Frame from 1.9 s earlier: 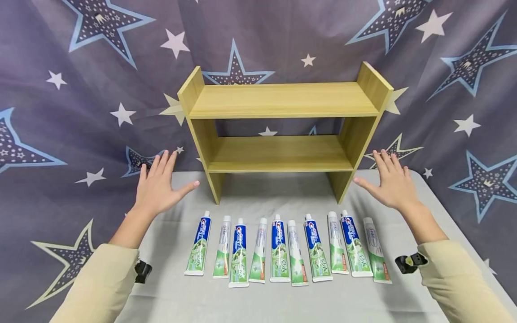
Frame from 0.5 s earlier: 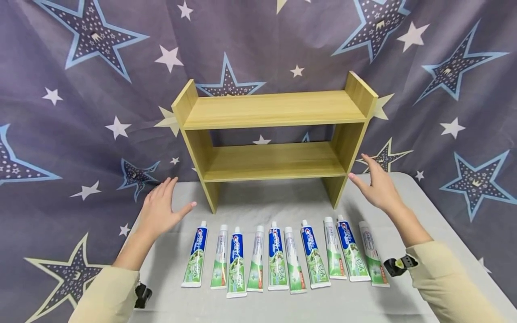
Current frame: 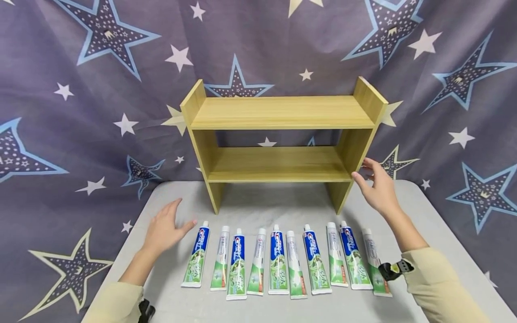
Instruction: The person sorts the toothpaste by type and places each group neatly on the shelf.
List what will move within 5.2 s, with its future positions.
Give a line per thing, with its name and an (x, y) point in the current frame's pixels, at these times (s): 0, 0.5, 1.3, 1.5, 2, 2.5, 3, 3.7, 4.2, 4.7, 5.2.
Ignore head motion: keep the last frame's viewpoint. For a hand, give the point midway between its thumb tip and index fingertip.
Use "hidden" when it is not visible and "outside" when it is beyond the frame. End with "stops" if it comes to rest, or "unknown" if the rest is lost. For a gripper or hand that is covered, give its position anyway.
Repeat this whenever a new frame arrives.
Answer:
blue and green Crest toothpaste tube: (197, 257) (197, 257) (197, 257) (198, 255) (199, 255) (203, 254) (204, 255) (203, 254) (209, 246) (212, 243) (215, 236)
left hand: (184, 208) (188, 226) (192, 240) (193, 243) (194, 246) (201, 247) (201, 248) (199, 244) (206, 236) (210, 232) (212, 223)

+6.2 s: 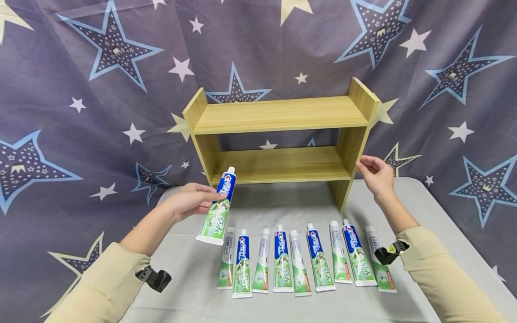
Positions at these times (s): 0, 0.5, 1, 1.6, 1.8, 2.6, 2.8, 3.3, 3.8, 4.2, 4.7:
blue and green Crest toothpaste tube: (220, 208) (222, 195) (218, 181) (222, 165) (221, 156) (226, 119) (225, 110) (229, 99) (232, 108) (233, 110) (228, 111)
left hand: (219, 197) (220, 185) (216, 171) (221, 156) (220, 149) (225, 113) (225, 105) (227, 94) (232, 101) (225, 105) (211, 101)

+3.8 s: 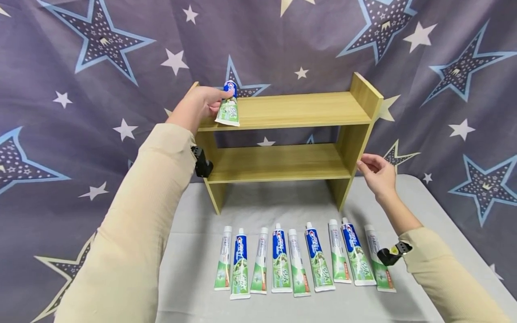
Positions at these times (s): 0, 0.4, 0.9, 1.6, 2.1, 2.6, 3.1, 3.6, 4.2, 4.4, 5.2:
left hand: (229, 97) (222, 101) (207, 96) (212, 95) (216, 103) (205, 147) (214, 191) (219, 214) (219, 238) (219, 243) (222, 250)

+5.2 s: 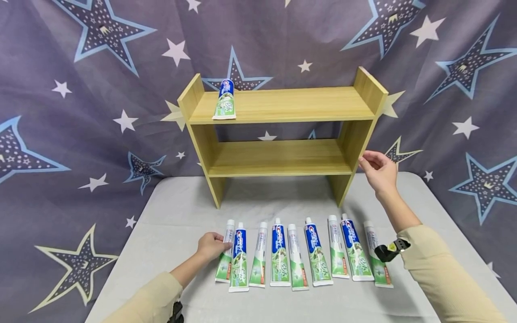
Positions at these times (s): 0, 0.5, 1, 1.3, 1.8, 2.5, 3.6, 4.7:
slim white and green toothpaste tube: (226, 252) (225, 249) (226, 238) (231, 235) (235, 229) (241, 223) (239, 193) (240, 156)
left hand: (222, 243) (222, 241) (223, 231) (228, 227) (232, 220) (237, 213) (237, 186) (237, 153)

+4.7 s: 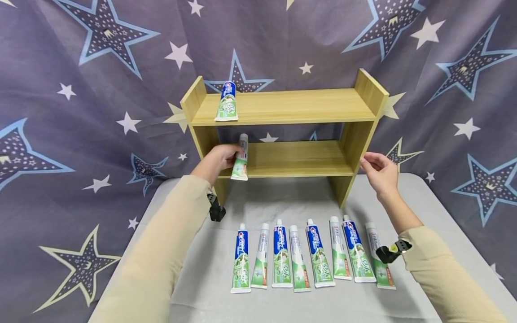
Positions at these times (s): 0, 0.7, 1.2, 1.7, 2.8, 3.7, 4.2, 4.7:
left hand: (239, 154) (225, 151) unknown

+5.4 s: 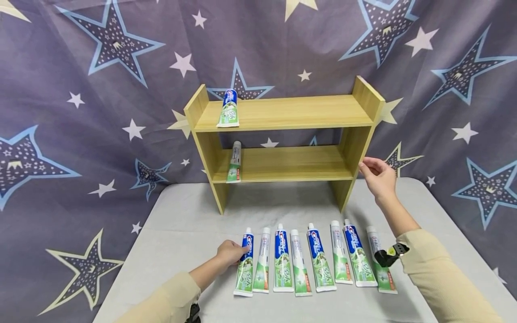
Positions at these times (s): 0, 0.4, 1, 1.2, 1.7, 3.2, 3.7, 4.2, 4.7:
blue and green Crest toothpaste tube: (246, 264) (247, 266) (246, 265) (246, 263) (249, 253) (261, 210) (261, 199) (262, 189) (263, 174)
left hand: (239, 249) (242, 256) (241, 253) (241, 251) (245, 242) (256, 199) (255, 188) (256, 178) (258, 163)

